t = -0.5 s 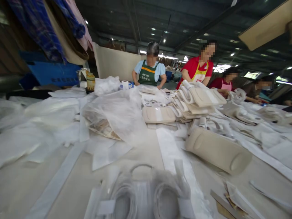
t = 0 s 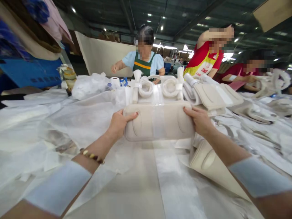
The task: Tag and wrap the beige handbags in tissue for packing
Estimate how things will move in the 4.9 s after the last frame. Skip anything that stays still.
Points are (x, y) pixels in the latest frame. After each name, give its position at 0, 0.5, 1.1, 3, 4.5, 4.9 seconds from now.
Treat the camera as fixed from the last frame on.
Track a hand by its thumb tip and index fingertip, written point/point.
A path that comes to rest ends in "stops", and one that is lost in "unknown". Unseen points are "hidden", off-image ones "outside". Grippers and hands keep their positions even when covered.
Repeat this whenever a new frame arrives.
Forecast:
beige handbag with wrapped handles: (158, 120) (155, 115) stops
beige handbag with wrapped handles: (214, 167) (214, 167) (233, 168) hidden hidden hidden
left hand: (140, 114)/(135, 111) (142, 109)/(135, 108) (221, 151)/(201, 145) unknown

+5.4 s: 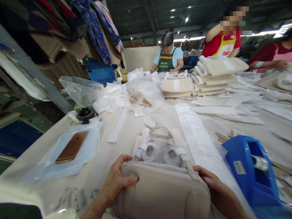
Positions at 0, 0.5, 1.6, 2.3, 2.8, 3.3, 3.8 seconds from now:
beige handbag with wrapped handles: (162, 192) (159, 189) (156, 187) (164, 177) (166, 168) (167, 160) (169, 166)
left hand: (137, 179)/(130, 160) (138, 174)/(139, 167) (141, 161)/(134, 156) (164, 134)/(167, 139) unknown
right hand: (200, 182)/(191, 174) (187, 184)/(181, 178) (175, 166)/(182, 168) (176, 170)/(182, 166) unknown

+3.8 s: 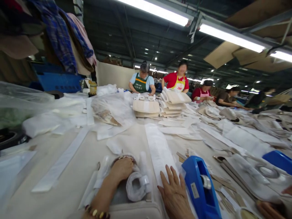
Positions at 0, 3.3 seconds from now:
beige handbag with wrapped handles: (132, 208) (131, 178)
white tissue strip: (160, 152) (148, 140)
left hand: (130, 166)/(131, 170) (134, 164)/(140, 164)
right hand: (163, 184)/(159, 174) (141, 145)/(139, 147)

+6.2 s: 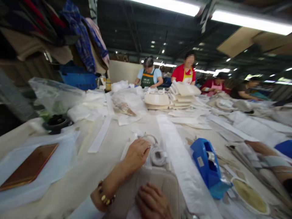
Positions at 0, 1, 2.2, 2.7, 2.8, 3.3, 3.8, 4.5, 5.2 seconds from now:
beige handbag with wrapped handles: (153, 182) (145, 199) (148, 199) (147, 198) (146, 199) (147, 199) (142, 201) (144, 195) (142, 195)
white tissue strip: (136, 208) outside outside outside outside outside (139, 210) (140, 201) (139, 200)
left hand: (148, 150)/(151, 151) (140, 203)/(147, 185) (140, 215)/(147, 190) outside/(145, 188) outside/(145, 188) outside/(144, 188) outside/(139, 198) (133, 212)/(139, 204) outside
right hand: (141, 209)/(130, 207) outside outside outside outside outside (137, 196)/(141, 200) (142, 184)/(144, 189) (142, 180)/(146, 191)

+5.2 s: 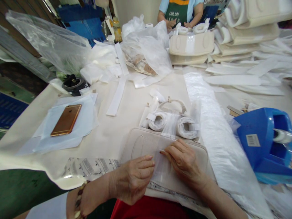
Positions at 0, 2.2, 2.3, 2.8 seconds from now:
white tissue strip: (160, 164) (162, 154) (166, 161) (162, 149)
left hand: (146, 184)/(154, 183) (159, 170)/(170, 165) (161, 173)/(170, 166) (162, 171)/(168, 162)
right hand: (164, 149)/(168, 159) outside outside (171, 147)/(171, 151)

